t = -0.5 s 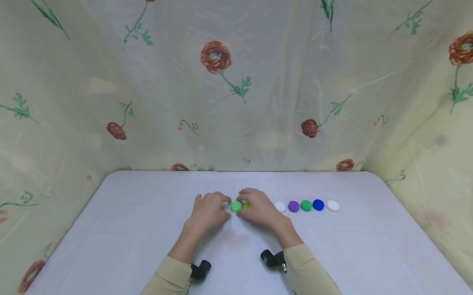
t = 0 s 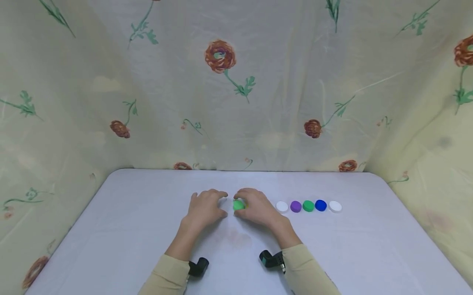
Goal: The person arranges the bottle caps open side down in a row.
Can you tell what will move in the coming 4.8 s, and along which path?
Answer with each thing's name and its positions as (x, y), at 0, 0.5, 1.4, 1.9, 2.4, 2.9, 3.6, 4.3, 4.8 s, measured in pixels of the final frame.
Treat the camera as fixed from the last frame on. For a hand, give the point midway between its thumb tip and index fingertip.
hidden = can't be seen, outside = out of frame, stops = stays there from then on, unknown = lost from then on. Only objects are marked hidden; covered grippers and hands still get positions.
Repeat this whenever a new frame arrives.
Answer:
red bottle cap: hidden (211, 203) (210, 204) (212, 204) (217, 202) (222, 202) (223, 202) (224, 200) (227, 200)
left hand: (233, 200) (224, 199) (217, 200) (219, 201) (223, 199) (228, 199) stops
right hand: (240, 202) (235, 201) (229, 201) (229, 202) (230, 201) (229, 200) (231, 200) (231, 199) (234, 196)

